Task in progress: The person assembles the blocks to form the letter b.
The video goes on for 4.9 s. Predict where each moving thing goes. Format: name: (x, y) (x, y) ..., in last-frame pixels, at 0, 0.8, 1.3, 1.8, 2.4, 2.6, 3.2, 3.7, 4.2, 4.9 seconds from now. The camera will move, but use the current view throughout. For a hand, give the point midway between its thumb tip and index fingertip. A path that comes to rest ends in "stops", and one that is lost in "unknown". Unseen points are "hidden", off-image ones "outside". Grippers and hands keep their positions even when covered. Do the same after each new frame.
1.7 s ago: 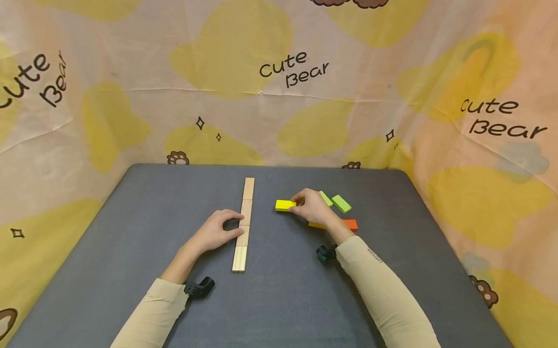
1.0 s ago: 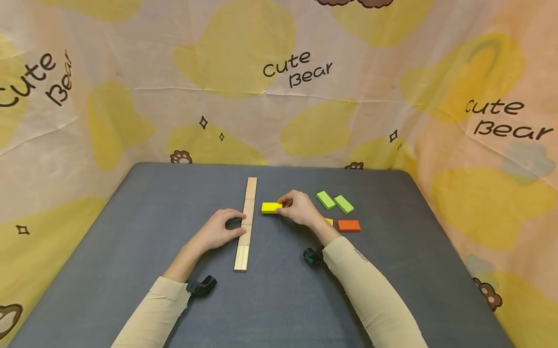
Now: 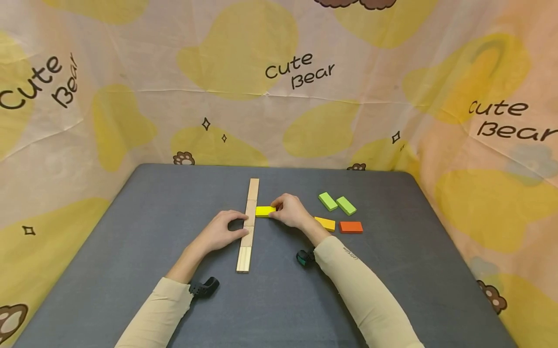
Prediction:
orange-yellow block: (326, 224) (326, 224) (326, 224) (326, 224) (322, 224) (323, 224) (318, 227) (316, 228) (311, 227) (292, 217)
right hand: (267, 212) (272, 209) (285, 208) (303, 212) (322, 220) (323, 221) (318, 228) (313, 228) (306, 227) (289, 218)

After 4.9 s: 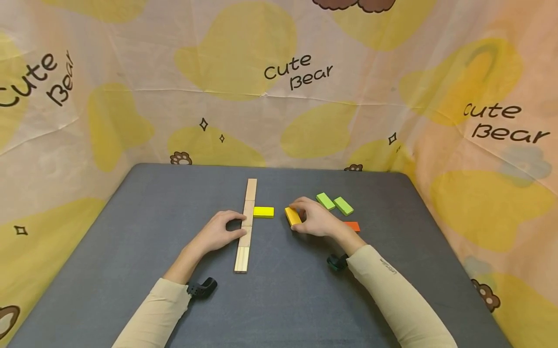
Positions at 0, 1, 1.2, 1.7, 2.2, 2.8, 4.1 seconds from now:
right hand: (287, 218) (277, 218) (276, 219) (278, 218) (279, 218) (283, 218) (331, 219)

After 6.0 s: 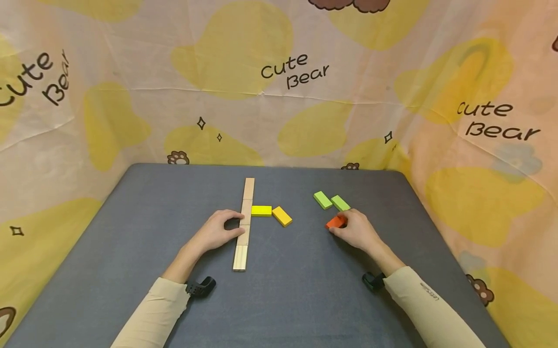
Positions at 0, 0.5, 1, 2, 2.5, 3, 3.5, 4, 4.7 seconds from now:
red block: (336, 223) (329, 223) (314, 226) (294, 235) stops
right hand: (330, 223) (324, 223) (310, 226) (289, 235) (287, 236) (286, 236) (287, 235) (289, 234) (303, 223)

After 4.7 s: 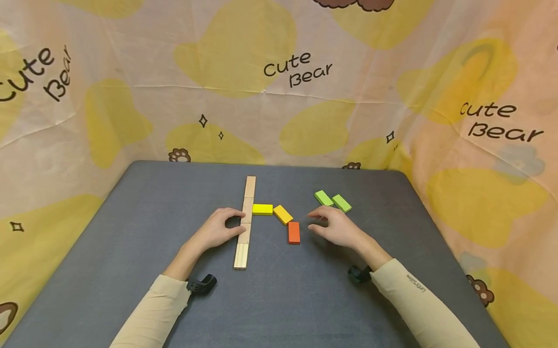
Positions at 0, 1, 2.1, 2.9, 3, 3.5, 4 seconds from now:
light green block: (342, 203) (342, 203) (341, 204) (342, 204) (342, 205) (341, 210) (336, 213)
right hand: (305, 222) (328, 197) (335, 202) (339, 205) (339, 206) (338, 210) (332, 214)

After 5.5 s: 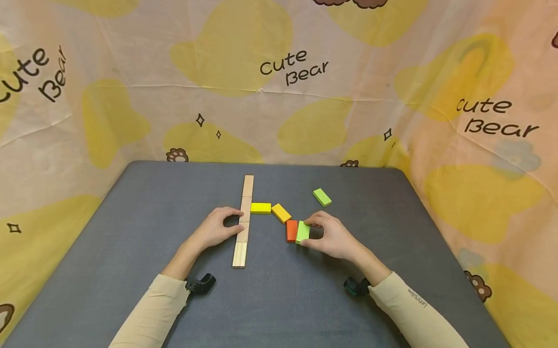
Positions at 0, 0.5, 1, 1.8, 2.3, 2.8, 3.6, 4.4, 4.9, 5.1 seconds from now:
light green block: (303, 233) (297, 240) (293, 249) (292, 253) stops
right hand: (299, 234) (294, 242) (290, 250) (288, 255) (289, 256) (290, 255) (287, 255) (298, 225) (306, 207) (309, 200)

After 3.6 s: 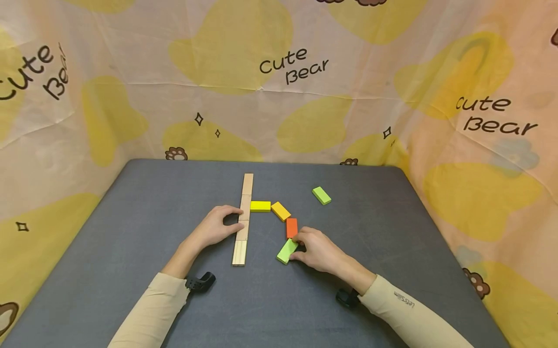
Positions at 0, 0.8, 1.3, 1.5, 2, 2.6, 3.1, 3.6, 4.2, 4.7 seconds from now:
light green block: (322, 195) (322, 195) (322, 195) (322, 195) (321, 196) (321, 196) (321, 196) (318, 199) (307, 201) (299, 207)
right hand: (287, 251) (297, 222) (305, 205) (308, 198) (318, 193) (322, 196) (322, 198) (319, 200) (309, 203) (300, 210)

